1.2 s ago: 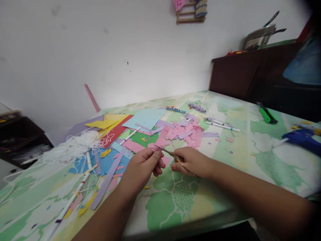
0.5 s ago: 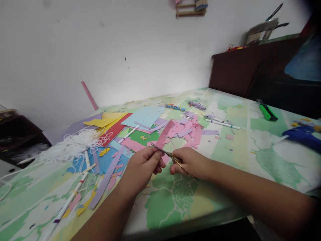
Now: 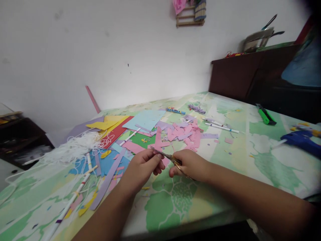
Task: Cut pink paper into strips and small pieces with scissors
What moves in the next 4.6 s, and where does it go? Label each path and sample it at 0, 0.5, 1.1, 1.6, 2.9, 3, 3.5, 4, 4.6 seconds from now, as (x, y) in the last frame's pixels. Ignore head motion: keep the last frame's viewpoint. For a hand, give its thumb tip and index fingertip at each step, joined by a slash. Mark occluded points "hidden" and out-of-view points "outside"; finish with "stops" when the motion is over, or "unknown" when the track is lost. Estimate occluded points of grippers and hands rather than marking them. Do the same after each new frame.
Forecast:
gold-handled scissors: (173, 159) (173, 161) (173, 160) (174, 159) (177, 145) (177, 145) (201, 118) (183, 136) (180, 142)
small pink paper piece: (157, 151) (158, 153) (158, 153) (158, 151) (166, 159) (167, 157) hidden hidden hidden
wide pink paper strip: (133, 147) (133, 147) (133, 147) (133, 147) (133, 147) (133, 147) (133, 147) (142, 147) (151, 147)
narrow pink paper strip: hidden hidden hidden hidden (160, 145) (160, 145) (160, 145) (180, 179) (175, 183)
left hand: (162, 155)/(164, 162) (162, 155)/(165, 161) (162, 155)/(163, 163) (163, 156)/(164, 164) (166, 162)/(168, 169) (166, 162)/(168, 170) (163, 159)/(162, 154) (178, 178)/(182, 177) (142, 141)/(140, 139)
right hand: (167, 176)/(179, 169) (169, 174)/(175, 168) (169, 172)/(178, 168) (169, 174)/(178, 168) (170, 160)/(173, 160) (170, 160)/(174, 158) (191, 123)/(198, 125) (177, 143)/(182, 141) (170, 157)/(171, 145)

